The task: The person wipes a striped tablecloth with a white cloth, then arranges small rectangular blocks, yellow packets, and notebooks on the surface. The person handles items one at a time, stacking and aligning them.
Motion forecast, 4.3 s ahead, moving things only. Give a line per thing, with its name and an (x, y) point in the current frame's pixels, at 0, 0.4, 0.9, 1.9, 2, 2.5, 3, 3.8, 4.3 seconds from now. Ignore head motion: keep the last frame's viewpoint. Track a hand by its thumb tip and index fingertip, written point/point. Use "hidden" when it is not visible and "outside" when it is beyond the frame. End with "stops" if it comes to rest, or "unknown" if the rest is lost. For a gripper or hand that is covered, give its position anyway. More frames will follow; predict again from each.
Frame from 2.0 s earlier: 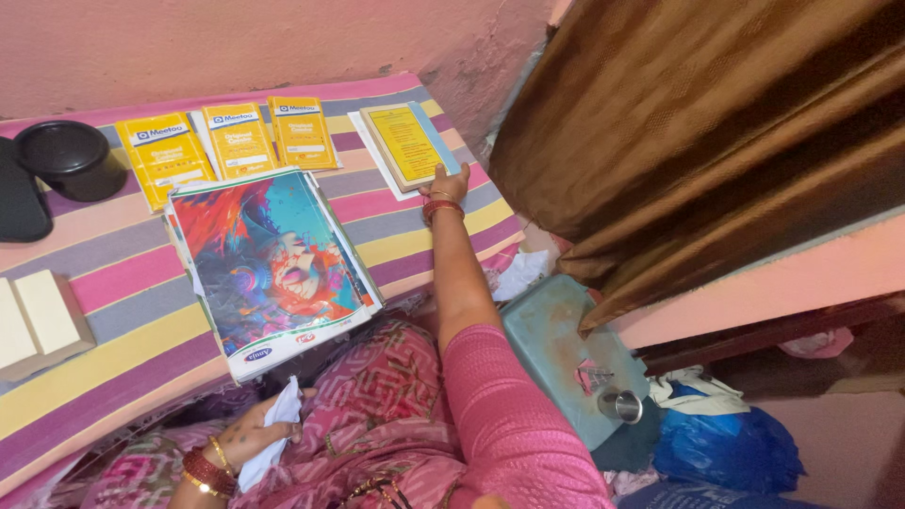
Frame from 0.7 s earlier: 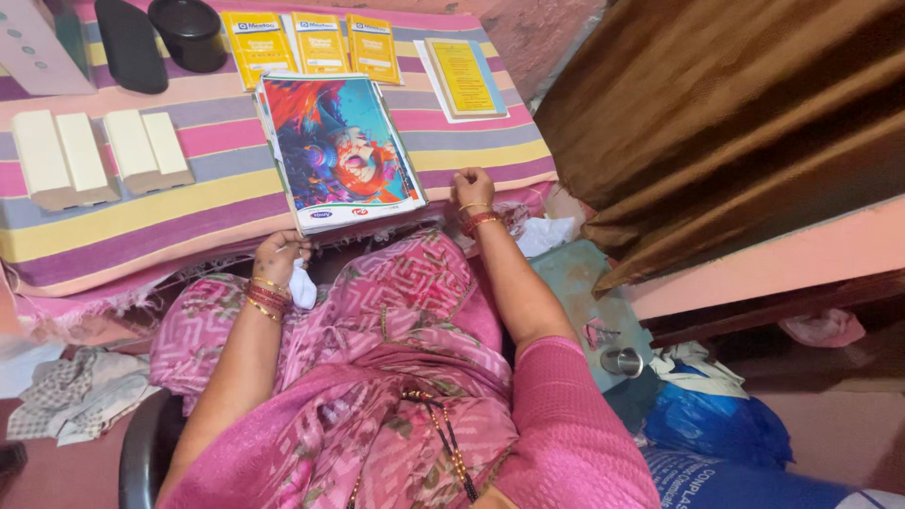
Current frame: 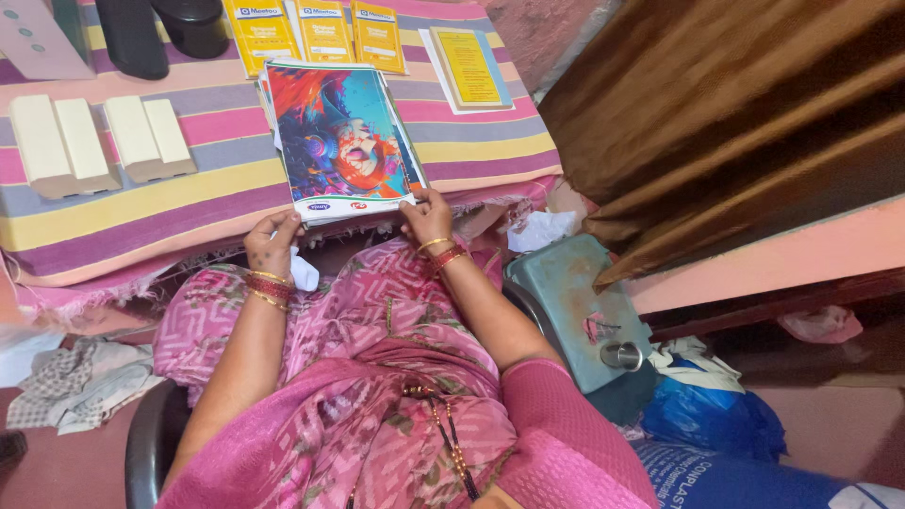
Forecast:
notebook with colorful face cover: (344, 139) (344, 138) (355, 136) (441, 76) (467, 54) (491, 37) (498, 34) (488, 57) (488, 57)
left hand: (295, 216)/(296, 214) (319, 226)/(319, 224) (337, 244)/(343, 243) (350, 280)/(359, 270) (349, 281)/(358, 271) (346, 282)/(355, 271) (344, 287)/(354, 275) (338, 260)/(343, 254) (311, 219)/(328, 241)
right hand: (403, 203)/(413, 197) (426, 189)/(423, 192) (407, 192)/(407, 183) (457, 155)/(469, 140) (476, 134)/(489, 122) (489, 111)/(506, 105) (489, 118)/(514, 115) (480, 143)/(492, 137) (433, 178)/(435, 183)

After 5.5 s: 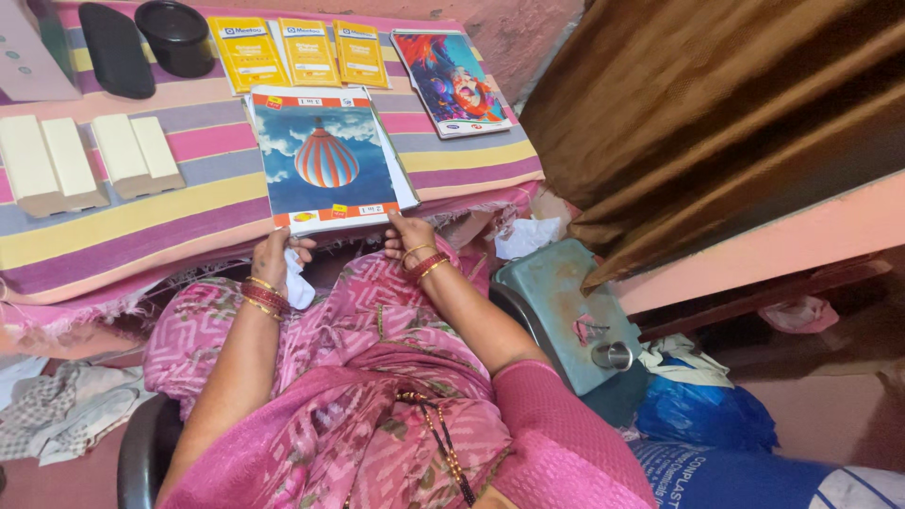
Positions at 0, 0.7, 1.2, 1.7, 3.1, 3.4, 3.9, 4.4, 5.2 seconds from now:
notebook with hot-air balloon cover: (324, 158) (362, 176) (433, 97) (466, 78) (459, 79) (459, 79) (459, 79) (459, 79) hidden
white paper pad: (400, 177) (284, 152) (337, 159) (337, 159) (337, 159) (326, 150) (339, 158) (360, 141) (464, 81)
left hand: (282, 228)/(303, 239) (289, 222)/(303, 240) (325, 259)/(327, 271) (333, 292)/(335, 295) (318, 246)/(326, 259) (301, 229)/(308, 236) (304, 228)/(316, 237) (323, 246)/(335, 248) (328, 279)/(340, 276)
right hand: (393, 212)/(395, 224) (391, 225)/(387, 222) (468, 143)/(470, 138) (488, 117)/(492, 113) (467, 154)/(468, 159) (436, 176)/(433, 192) (395, 194)/(395, 203) (404, 192)/(407, 189) (481, 122)/(487, 122)

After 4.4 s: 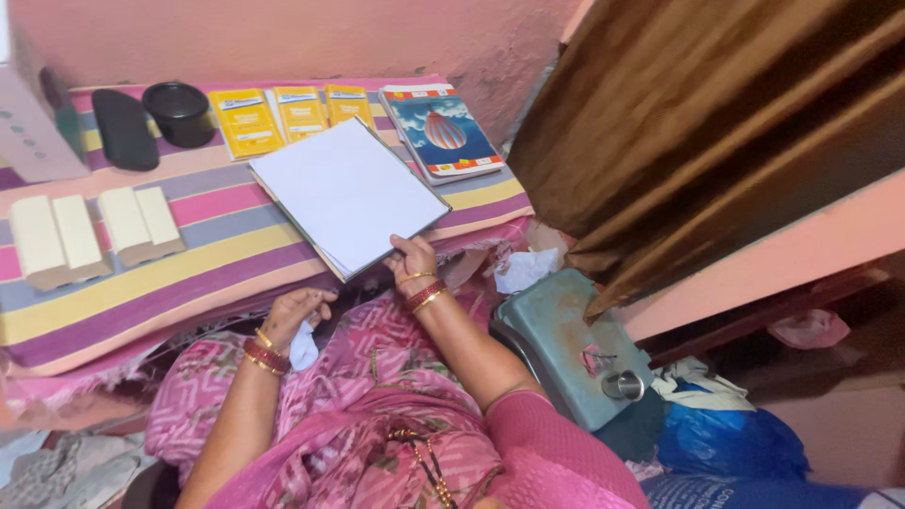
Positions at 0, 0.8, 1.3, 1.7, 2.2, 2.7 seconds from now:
white paper pad: (349, 194) (447, 126) stops
left hand: (319, 297)/(332, 298) (326, 330)/(338, 325) (328, 332)/(339, 328) (329, 334)/(339, 331) (351, 349)/(351, 352) (355, 346)/(353, 347)
right hand: (396, 237)/(399, 233) (467, 162)/(473, 161) (466, 169)/(481, 173) (474, 177)/(481, 179) (382, 187)/(387, 192) (354, 134)/(382, 131)

